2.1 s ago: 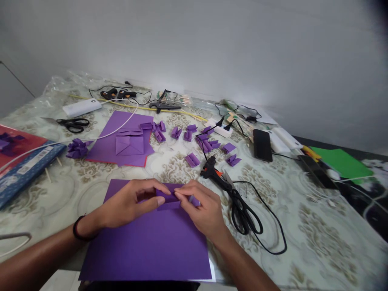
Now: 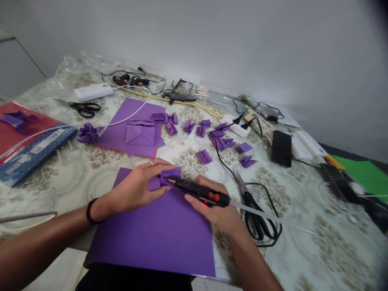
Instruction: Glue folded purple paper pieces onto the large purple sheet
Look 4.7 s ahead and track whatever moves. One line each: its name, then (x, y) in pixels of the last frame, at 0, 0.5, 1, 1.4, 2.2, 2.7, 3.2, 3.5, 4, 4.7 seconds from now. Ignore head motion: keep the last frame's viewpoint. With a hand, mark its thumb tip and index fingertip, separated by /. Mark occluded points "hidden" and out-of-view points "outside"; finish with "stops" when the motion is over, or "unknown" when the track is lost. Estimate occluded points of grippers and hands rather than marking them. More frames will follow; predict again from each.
black and orange hot glue gun: (202, 193) (200, 192) (201, 192) (204, 191) (208, 189) (206, 190) (198, 189) (220, 170) (234, 174) (234, 174)
folded purple paper piece: (170, 175) (171, 175) (170, 176) (170, 175) (168, 172) (168, 173) (169, 176) (168, 177) (173, 182) (179, 185)
left hand: (169, 184)/(180, 169) (169, 185)/(180, 170) (169, 185)/(180, 169) (169, 183)/(179, 167) (167, 181)/(177, 164) (165, 180)/(176, 165) (164, 181)/(181, 171) (166, 182)/(177, 167) (172, 193)/(184, 175) (174, 191)/(173, 176)
right hand: (184, 194)/(203, 202) (184, 192)/(201, 202) (186, 192)/(201, 202) (187, 190)/(203, 201) (191, 187)/(205, 199) (191, 187)/(206, 198) (189, 188)/(199, 196) (213, 175)/(217, 173) (208, 176)/(205, 171) (189, 194)/(187, 180)

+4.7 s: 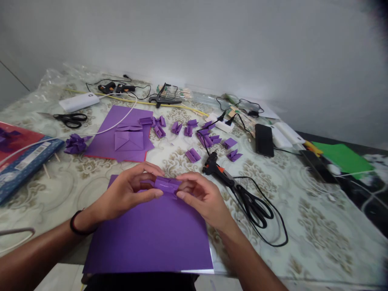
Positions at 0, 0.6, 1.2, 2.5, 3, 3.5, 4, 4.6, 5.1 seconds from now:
folded purple paper piece: (167, 186) (169, 194) (168, 189) (166, 194) (167, 188) (165, 189) (164, 187) (159, 185) (162, 182)
left hand: (161, 192)/(160, 178) (160, 192)/(160, 189) (159, 191)/(161, 191) (164, 195)/(168, 194) (161, 189)/(169, 188) (160, 188)/(162, 190) (159, 186)/(159, 190) (151, 176)/(151, 178) (152, 177)/(153, 179)
right hand: (177, 193)/(175, 180) (180, 193)/(175, 191) (172, 196)/(173, 191) (169, 193)/(167, 195) (174, 188)/(172, 186) (174, 190)/(169, 197) (168, 195)/(162, 198) (168, 196)/(163, 200) (170, 190)/(171, 192)

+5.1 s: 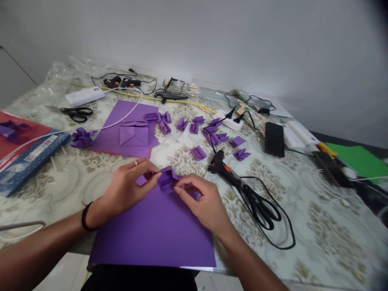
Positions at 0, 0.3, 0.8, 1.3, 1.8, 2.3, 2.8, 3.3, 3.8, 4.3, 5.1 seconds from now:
folded purple paper piece: (167, 179) (170, 179) (172, 179) (173, 178) (172, 181) (174, 189) (170, 192) (171, 185) stops
left hand: (157, 173)/(158, 175) (159, 174)/(159, 175) (165, 184)/(164, 181) (166, 179)/(165, 182) (168, 184)/(162, 167) (171, 189)/(172, 187) (169, 186)/(171, 179) (170, 190)/(164, 180) (171, 194)/(166, 196) (171, 191)/(169, 192) (170, 188)/(167, 192)
right hand: (176, 187)/(176, 189) (180, 183)/(184, 179) (179, 180)/(183, 173) (180, 179)/(185, 172) (176, 180)/(177, 188) (174, 186)/(182, 197) (171, 190)/(181, 200) (173, 190)/(180, 197) (172, 190)/(179, 199) stops

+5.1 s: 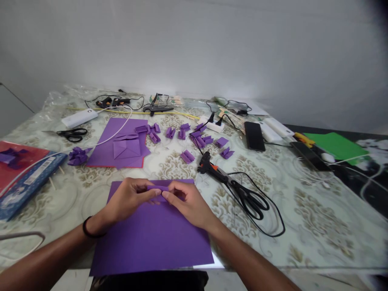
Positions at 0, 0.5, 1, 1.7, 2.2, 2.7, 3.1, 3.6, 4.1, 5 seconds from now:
folded purple paper piece: (160, 190) (159, 191) (161, 192) (169, 171) (173, 158) stops
folded purple paper piece: (155, 137) (155, 137) (155, 137) (155, 137) (155, 137) (152, 144) (160, 178) (157, 185) (163, 175) (156, 183)
left hand: (161, 191)/(160, 196) (161, 193)/(159, 199) (160, 191)/(160, 201) (153, 179)/(156, 186) (150, 179)/(150, 185) (141, 161)/(142, 169) (158, 183)/(157, 171) (159, 192)/(160, 184) (153, 184)/(155, 175) (157, 184)/(158, 185)
right hand: (162, 192)/(168, 201) (161, 192)/(166, 199) (162, 192)/(167, 201) (174, 170)/(173, 172) (156, 137)/(157, 137) (157, 147)/(158, 148) (168, 183)/(167, 185) (160, 195)/(157, 182) (163, 182)/(170, 187) (161, 187)/(157, 186)

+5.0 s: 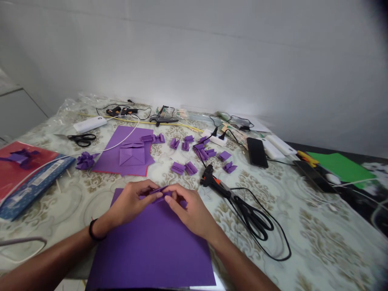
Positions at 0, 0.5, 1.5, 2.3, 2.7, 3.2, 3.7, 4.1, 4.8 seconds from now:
black and orange hot glue gun: (213, 181) (210, 179) (234, 172) (204, 196) (185, 201) (184, 201) (186, 200) (188, 198) (189, 196)
left hand: (161, 194)/(162, 195) (160, 190)/(158, 197) (152, 189)/(156, 191) (159, 198)/(161, 187) (158, 199)/(161, 188) (158, 199)/(162, 187) (158, 198)/(162, 187) (158, 197)/(162, 187) (155, 195)/(160, 185)
right hand: (166, 198)/(161, 196) (212, 177)/(215, 176) (219, 174)/(222, 179) (189, 200)/(194, 206) (174, 205)/(186, 211) (174, 204)/(186, 210) (175, 201)/(187, 209) (178, 199)/(191, 207) (180, 197)/(193, 205)

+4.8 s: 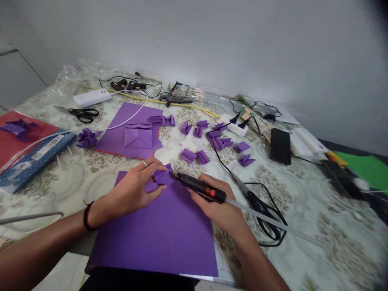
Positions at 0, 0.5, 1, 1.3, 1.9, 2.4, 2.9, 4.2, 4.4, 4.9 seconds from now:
black and orange hot glue gun: (202, 188) (197, 190) (236, 169) (229, 168) (232, 173) stops
folded purple paper piece: (164, 175) (162, 175) (166, 179) (169, 182) (172, 190) (175, 197) (177, 196) (174, 195) (174, 194) (175, 187)
left hand: (162, 182)/(168, 172) (160, 182)/(168, 174) (166, 190)/(171, 176) (170, 200)/(175, 181) (169, 200)/(181, 187) (170, 204)/(178, 197) (165, 200)/(176, 201) (172, 197)/(178, 196) (171, 193)/(177, 194) (171, 190)/(175, 181)
right hand: (190, 187)/(203, 198) (190, 191)/(194, 194) (233, 176)/(235, 168) (226, 174)/(226, 166) (185, 191)/(181, 184) (189, 195)/(183, 194) (183, 194)/(184, 195) (177, 195)/(174, 197) (178, 193)/(174, 197) (182, 189)/(182, 195)

